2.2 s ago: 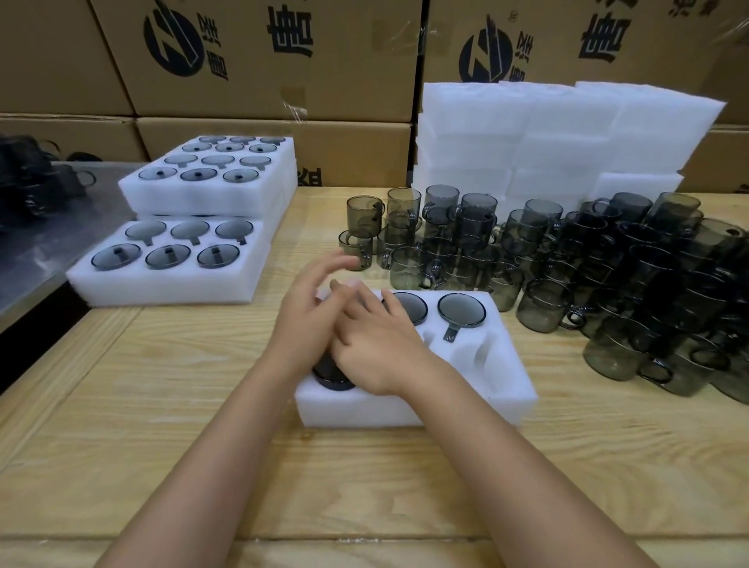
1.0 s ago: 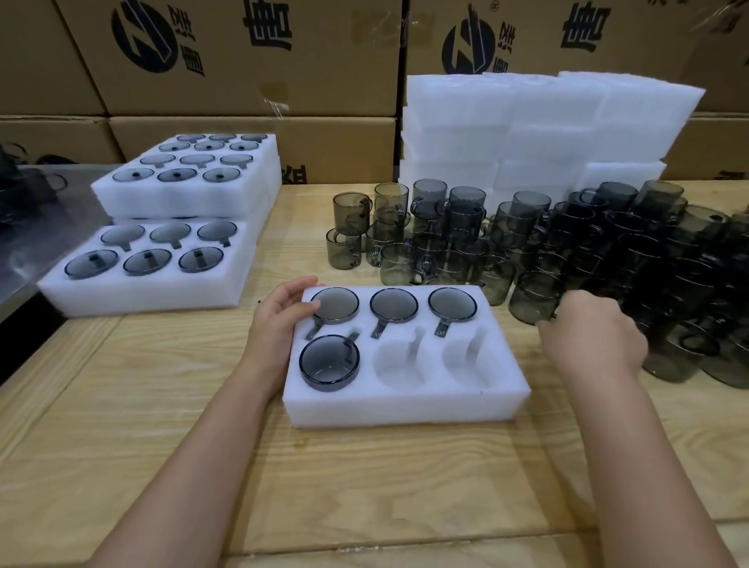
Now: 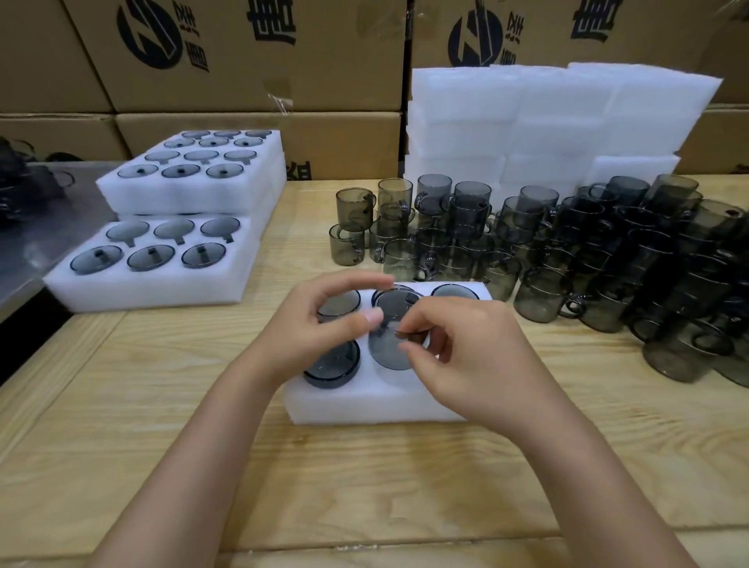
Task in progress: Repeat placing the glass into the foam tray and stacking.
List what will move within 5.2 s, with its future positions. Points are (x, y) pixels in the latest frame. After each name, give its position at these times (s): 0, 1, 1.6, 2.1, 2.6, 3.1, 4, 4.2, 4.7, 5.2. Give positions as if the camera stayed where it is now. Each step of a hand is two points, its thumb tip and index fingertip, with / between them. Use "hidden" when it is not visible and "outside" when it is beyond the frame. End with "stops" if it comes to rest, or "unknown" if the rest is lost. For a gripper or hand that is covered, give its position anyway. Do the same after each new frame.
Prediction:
white foam tray: (392, 377) (392, 377) (392, 377) (392, 377) (392, 377) (408, 360) (404, 355) (402, 356) stops
smoky glass mug: (396, 330) (404, 345) (407, 357) (416, 356) (424, 356) (430, 355) hidden hidden hidden hidden
smoky glass mug: (541, 295) (541, 295) (541, 295) (541, 295) (541, 295) (536, 292) (517, 312) (484, 339) (477, 338) (475, 341)
left hand: (382, 309)/(395, 283) (380, 336)/(403, 304) (418, 269)/(438, 248) (441, 311)/(469, 290) (459, 318)/(441, 253) (480, 362)/(435, 285) (507, 402)/(479, 273) (510, 404)/(477, 272) (513, 380)/(471, 323) (519, 391)/(477, 281)
right hand: (404, 345)/(399, 342) (394, 364)/(397, 313) (390, 287)/(374, 269) (382, 352)/(373, 280) (421, 297)/(395, 284) (536, 294)/(542, 288) (573, 269)/(547, 307) (522, 293)/(511, 325) (513, 319)/(507, 344) (486, 306)/(465, 312)

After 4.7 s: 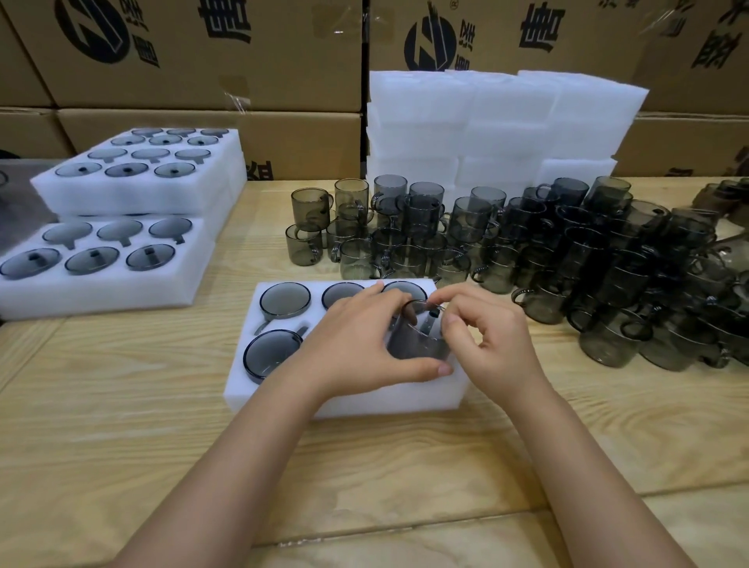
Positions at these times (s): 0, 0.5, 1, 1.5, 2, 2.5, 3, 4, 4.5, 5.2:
white foam tray: (346, 354) (345, 355) (346, 351) (346, 351) (346, 351) (351, 348) (349, 349) (208, 254) (61, 239) (75, 233)
smoky glass mug: (420, 333) (418, 336) (423, 368) (429, 361) (434, 355) (438, 350) (125, 216) stops
left hand: (450, 370)/(418, 319) (456, 381)/(423, 277) (493, 295)/(489, 285) (466, 323)/(474, 306) (472, 318)/(456, 269) (482, 359)/(456, 287) (234, 275)/(235, 290) (45, 256)/(83, 233) outside outside
right hand: (451, 313)/(448, 337) (426, 301)/(410, 308) (390, 323)/(381, 277) (381, 347)/(368, 285) (399, 317)/(396, 275) (453, 293)/(427, 284) (412, 317)/(405, 286) (306, 233)/(304, 234) (161, 211)/(162, 221) (162, 199)/(197, 204)

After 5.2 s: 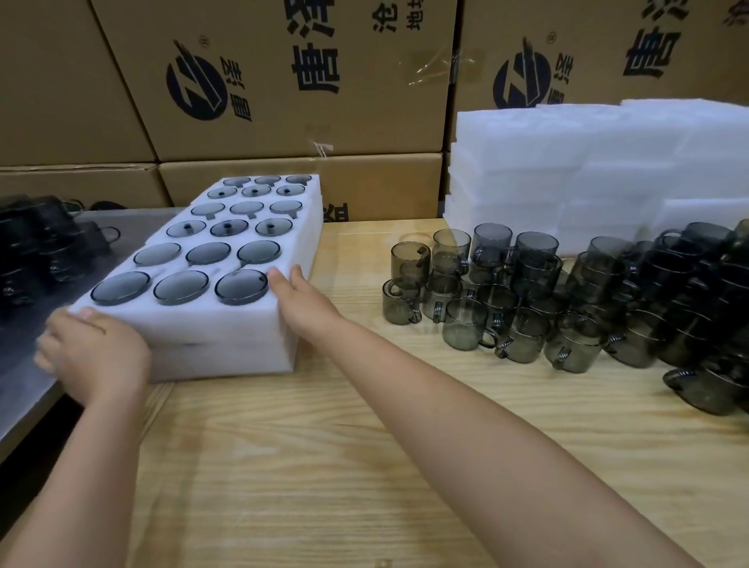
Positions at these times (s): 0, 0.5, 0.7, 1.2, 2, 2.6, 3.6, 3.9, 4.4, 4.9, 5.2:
white foam tray: (517, 139) (517, 139) (517, 139) (517, 139) (523, 63) (467, 385) (488, 450) (497, 455) (502, 461) (501, 473) (501, 473)
smoky glass mug: (575, 342) (575, 342) (575, 342) (575, 342) (575, 342) (575, 342) (586, 339) (583, 348) (485, 344) (417, 372) (436, 385)
left hand: (73, 311)/(70, 318) (381, 341)/(384, 322) (398, 361)/(395, 344) (403, 364)/(403, 357) (391, 350)/(402, 347) (296, 362)/(330, 348) (401, 401)/(393, 356) (395, 390)/(399, 360) (390, 376)/(394, 350) (415, 385)/(406, 351) (431, 402)/(417, 359)
right hand: (271, 264)/(296, 262) (468, 350)/(446, 358) (589, 358)/(555, 358) (550, 184)/(569, 141) (562, 151)/(574, 124) (617, 447)/(607, 433) (586, 345)/(576, 321) (581, 341)/(575, 343) (483, 311)/(488, 329) (413, 352)/(401, 327) (409, 374)/(408, 321)

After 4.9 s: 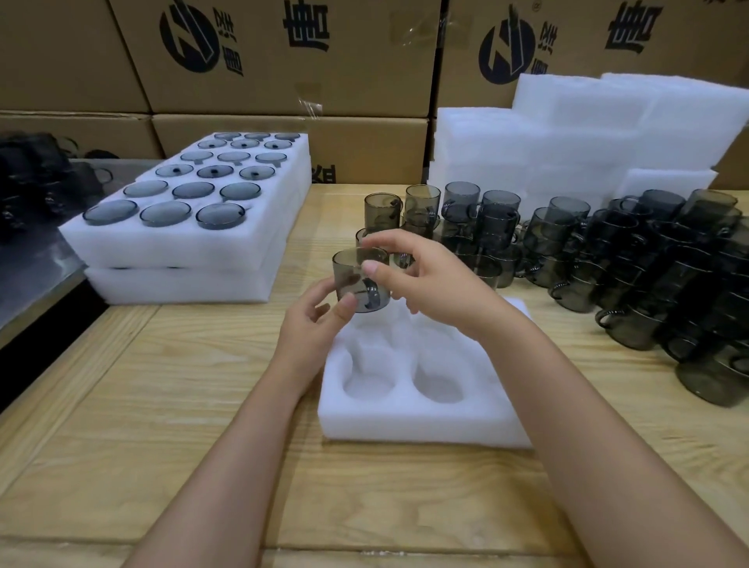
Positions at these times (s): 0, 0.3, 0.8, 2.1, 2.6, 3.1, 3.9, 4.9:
white foam tray: (431, 372) (431, 372) (436, 370) (439, 368) (447, 368) (453, 372) stops
smoky glass mug: (362, 279) (378, 292) (379, 305) (389, 311) stops
smoky glass mug: (481, 275) (481, 275) (481, 275) hidden (481, 281) (460, 257) (453, 304) (442, 310)
left hand: (362, 293)/(362, 275) (375, 309)/(371, 280) (360, 297)/(371, 289) (364, 314)/(364, 278) (364, 321)/(373, 282) (370, 282)/(378, 251) (440, 319)/(435, 275) (436, 319)/(447, 276)
right hand: (362, 265)/(356, 247) (359, 285)/(366, 249) (357, 321)/(364, 273) (439, 250)/(440, 255) (496, 271)/(480, 278) (468, 245)/(477, 261) (448, 308)/(445, 279) (425, 306)/(416, 266)

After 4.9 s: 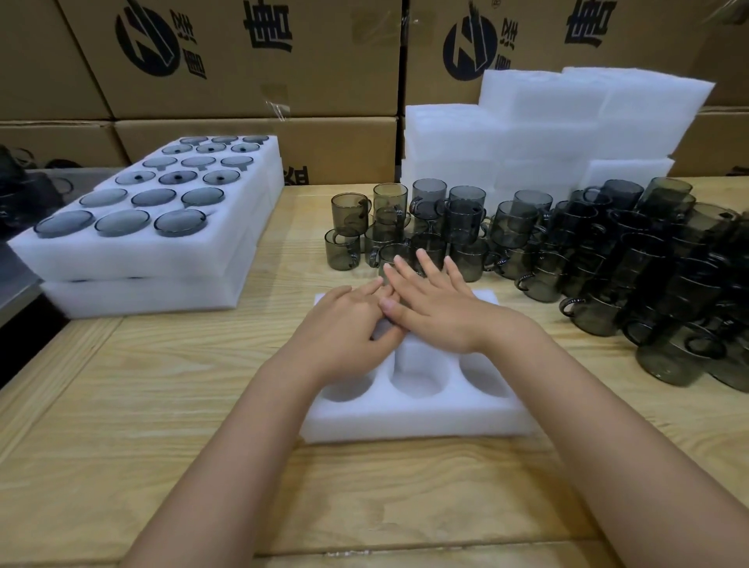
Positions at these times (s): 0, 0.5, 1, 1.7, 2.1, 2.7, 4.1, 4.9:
white foam tray: (419, 369) (419, 369) (416, 365) (416, 366) (416, 366) (420, 365) (420, 365) (401, 337)
smoky glass mug: (394, 258) (394, 258) (394, 267) (466, 276) (474, 300) (479, 308) (453, 287) (453, 287)
smoky glass mug: hidden hidden hidden hidden hidden hidden (625, 261) (617, 274)
left hand: (400, 317)/(411, 273) (321, 298)/(329, 275) (335, 317)/(340, 288) (333, 317)/(340, 287) (333, 318)/(340, 288) (465, 285)/(469, 260) (273, 224)/(292, 226) (297, 288)/(310, 288)
right hand: (387, 305)/(383, 264) (389, 293)/(388, 287) (394, 269)/(398, 268) (460, 260)/(477, 266) (462, 301)/(472, 300) (459, 321)/(465, 314) (622, 277)/(641, 245) (636, 265)/(634, 252)

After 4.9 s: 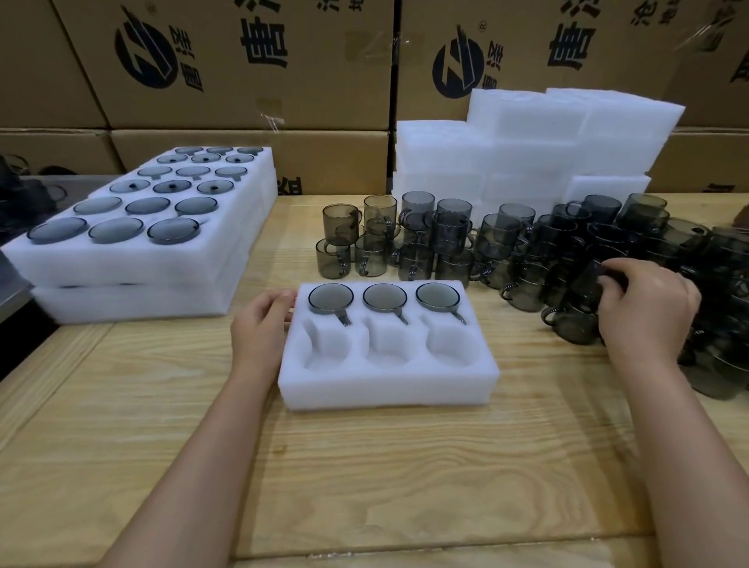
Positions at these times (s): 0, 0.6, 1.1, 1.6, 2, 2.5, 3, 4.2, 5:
smoky glass mug: (594, 285) (472, 272) (430, 314) (466, 330) (460, 335) (470, 343) (467, 343) (452, 344) (452, 344)
smoky glass mug: hidden hidden hidden hidden hidden hidden (563, 254) (550, 261) (414, 315)
left hand: (287, 295)/(300, 296) (269, 276)/(283, 275) (391, 339)/(406, 296) (385, 345)/(395, 311) (385, 338)/(394, 312) (475, 361)/(464, 297) (475, 415)/(448, 352) (365, 297)/(381, 286) (402, 326)/(389, 310)
right hand: (611, 277)/(610, 264) (497, 287)/(493, 264) (443, 327)/(444, 312) (473, 337)/(454, 289) (452, 355)/(448, 306) (466, 316)/(440, 306) (460, 326)/(440, 312) (530, 266)/(541, 271) (407, 331)/(422, 282)

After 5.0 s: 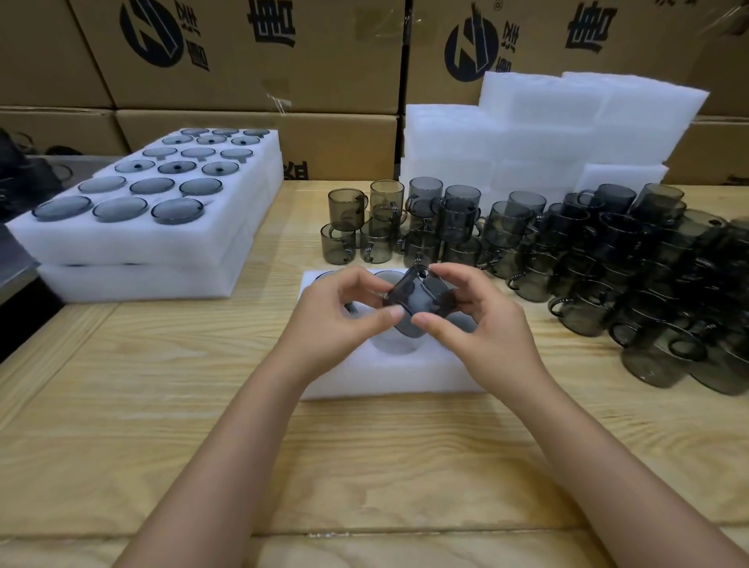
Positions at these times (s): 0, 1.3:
smoky glass mug: (419, 300) (400, 325)
left hand: (406, 311)/(393, 295) (379, 267)/(378, 271)
right hand: (411, 317)/(428, 267) (407, 293)/(402, 256)

